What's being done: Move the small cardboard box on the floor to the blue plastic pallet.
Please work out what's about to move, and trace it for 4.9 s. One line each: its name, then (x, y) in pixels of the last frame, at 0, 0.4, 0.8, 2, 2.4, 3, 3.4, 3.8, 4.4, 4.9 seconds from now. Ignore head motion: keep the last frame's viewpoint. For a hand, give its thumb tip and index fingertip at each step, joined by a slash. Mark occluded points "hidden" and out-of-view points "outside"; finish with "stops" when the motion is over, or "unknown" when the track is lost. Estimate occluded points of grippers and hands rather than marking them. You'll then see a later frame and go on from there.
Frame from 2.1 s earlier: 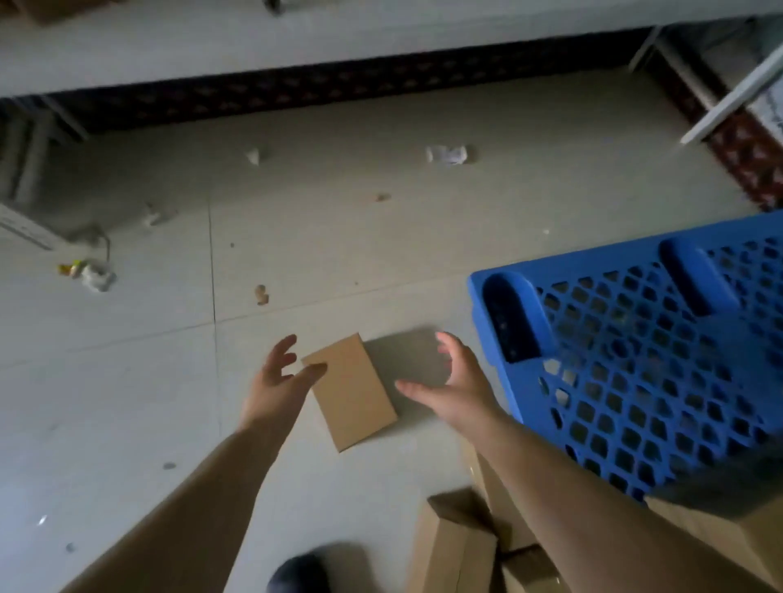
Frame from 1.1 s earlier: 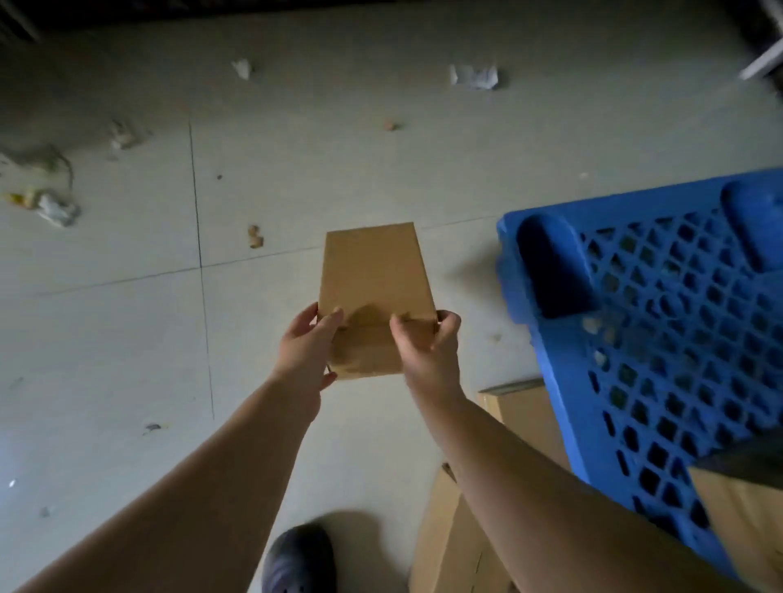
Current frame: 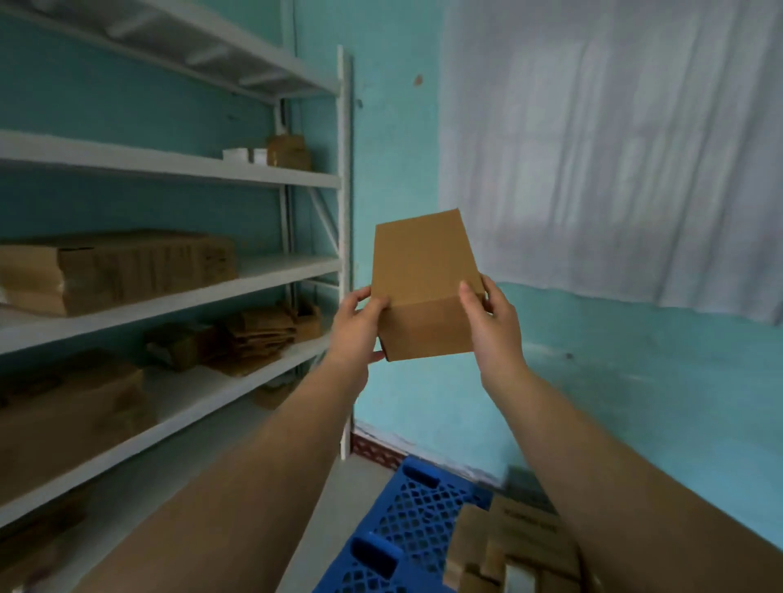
small brown cardboard box: (425, 284) (564, 277) (680, 309) outside (752, 547) outside stops
left hand: (384, 295)/(379, 287) (509, 285)/(506, 278) (639, 344)/(626, 319) (762, 397)/(769, 425) (724, 533)/(738, 558) outside (515, 550)/(502, 529) outside outside outside
right hand: (458, 281)/(466, 273) (606, 264)/(622, 280) (699, 314)/outside outside outside outside (576, 552)/(597, 525) (378, 592)/(386, 551) outside outside

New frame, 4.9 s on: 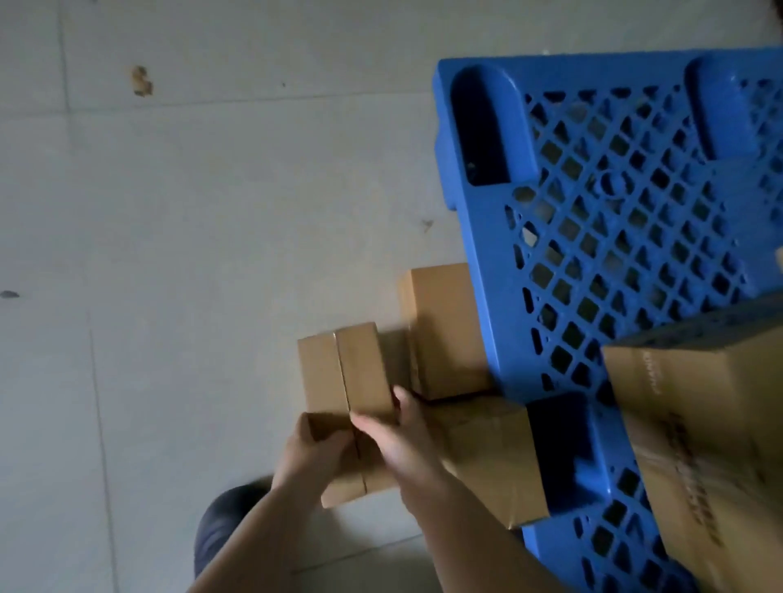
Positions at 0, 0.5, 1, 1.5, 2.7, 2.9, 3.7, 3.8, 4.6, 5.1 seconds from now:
small cardboard box with center seam: (349, 406) hidden hidden hidden hidden hidden outside stops
small taped cardboard box: (489, 459) (489, 459) (489, 459) (489, 459) (489, 459) (489, 459) (489, 459) (489, 459) (489, 459) (496, 475)

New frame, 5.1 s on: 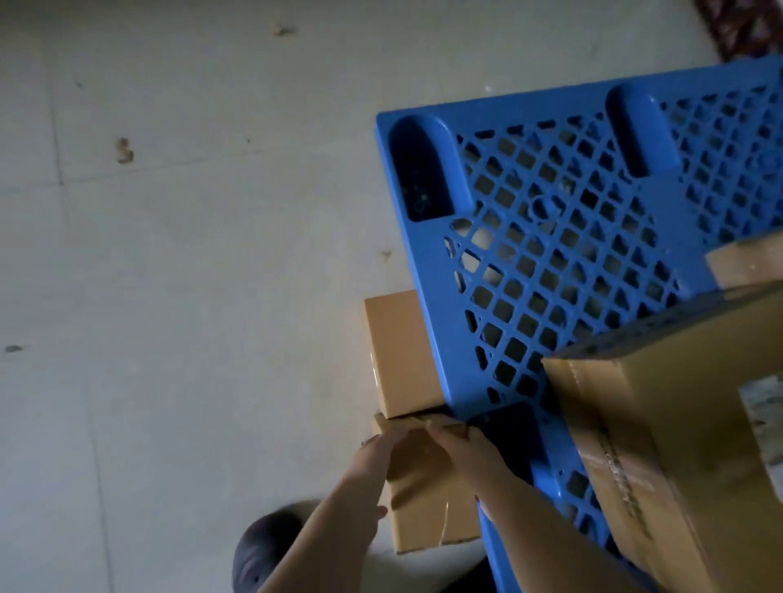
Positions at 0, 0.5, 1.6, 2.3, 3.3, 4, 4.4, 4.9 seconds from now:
small taped cardboard box: (431, 483) hidden hidden hidden hidden outside outside hidden

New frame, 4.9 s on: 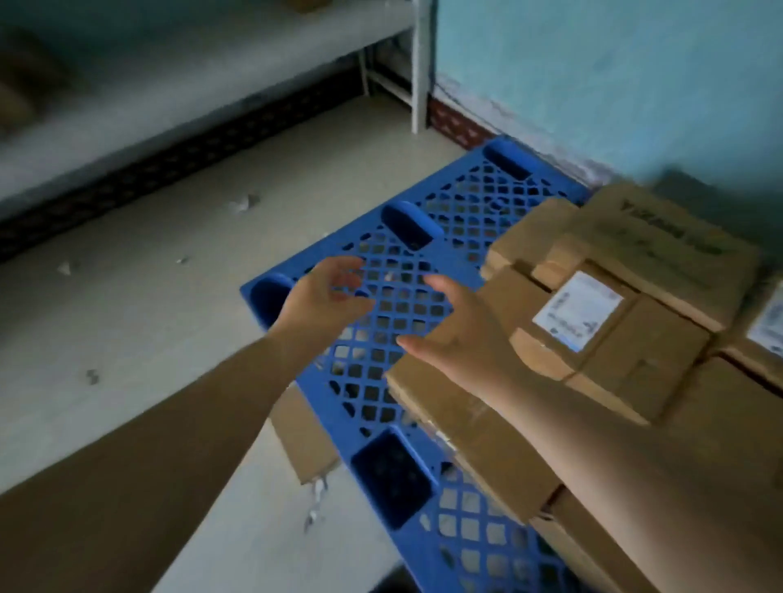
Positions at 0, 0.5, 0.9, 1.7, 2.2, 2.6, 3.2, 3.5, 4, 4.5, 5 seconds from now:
small plain cardboard box: (302, 434) (302, 434) (301, 429) (298, 431) (297, 433) (199, 450) outside hidden hidden hidden hidden
left hand: (371, 302)/(366, 264) (245, 497)/(238, 479) (269, 484)/(264, 476) (262, 461)/(263, 439) (270, 472)/(269, 454) (184, 479)/(171, 476) outside unknown
right hand: (395, 329)/(418, 269) (269, 486)/(292, 453) (272, 491)/(299, 457) (284, 488)/(286, 455) (301, 464)/(321, 454) (207, 466)/(230, 440) outside unknown

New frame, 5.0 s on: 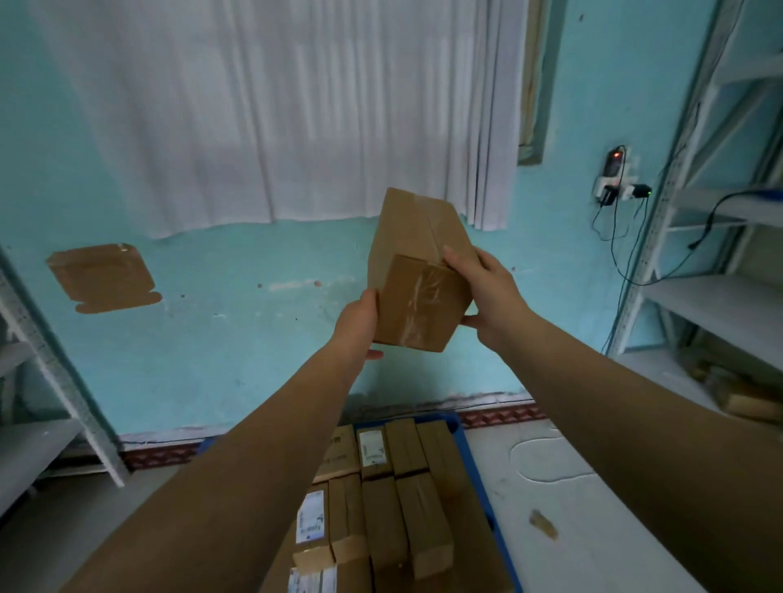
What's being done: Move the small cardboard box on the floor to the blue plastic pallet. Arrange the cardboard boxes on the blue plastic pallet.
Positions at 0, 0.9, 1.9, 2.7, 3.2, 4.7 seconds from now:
small plain cardboard box: (421, 269) (475, 331) (468, 534) (460, 505) stops
left hand: (369, 290)/(381, 300) (458, 325)/(468, 343) (454, 552)/(446, 531) (400, 451)/(391, 434) (414, 447)/(405, 429) (334, 485)/(332, 468)
right hand: (445, 246)/(455, 243) (499, 318)/(502, 318) (483, 566)/(493, 544) (409, 496)/(398, 467) (406, 520)/(397, 511) (351, 452)/(366, 427)

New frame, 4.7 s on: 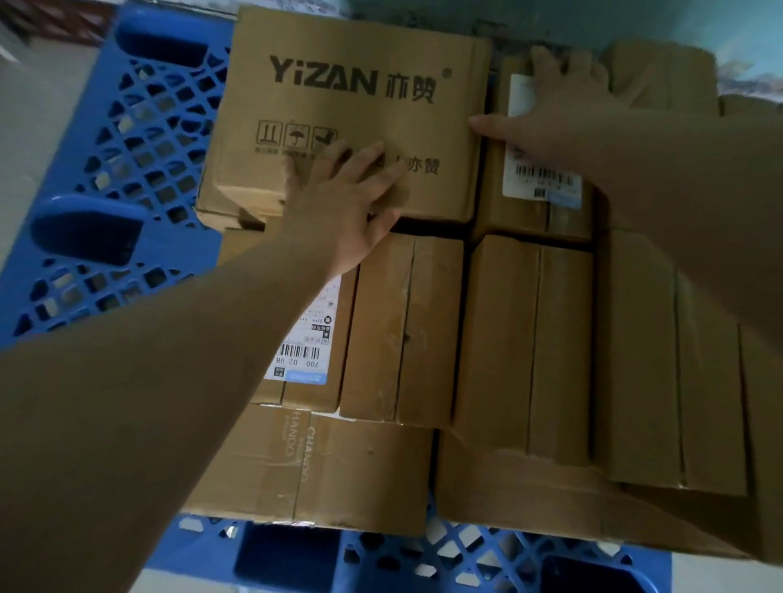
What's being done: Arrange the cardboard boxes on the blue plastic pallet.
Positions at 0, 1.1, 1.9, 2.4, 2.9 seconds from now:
left hand: (397, 204)/(401, 152) (230, 150)/(239, 172) (417, 328)/(399, 251) (382, 411)/(396, 299) (648, 380)/(655, 308)
right hand: (472, 121)/(538, 49) (414, 97)/(468, 63) (510, 511)/(470, 349) (532, 495)/(564, 343) (752, 423)/outside

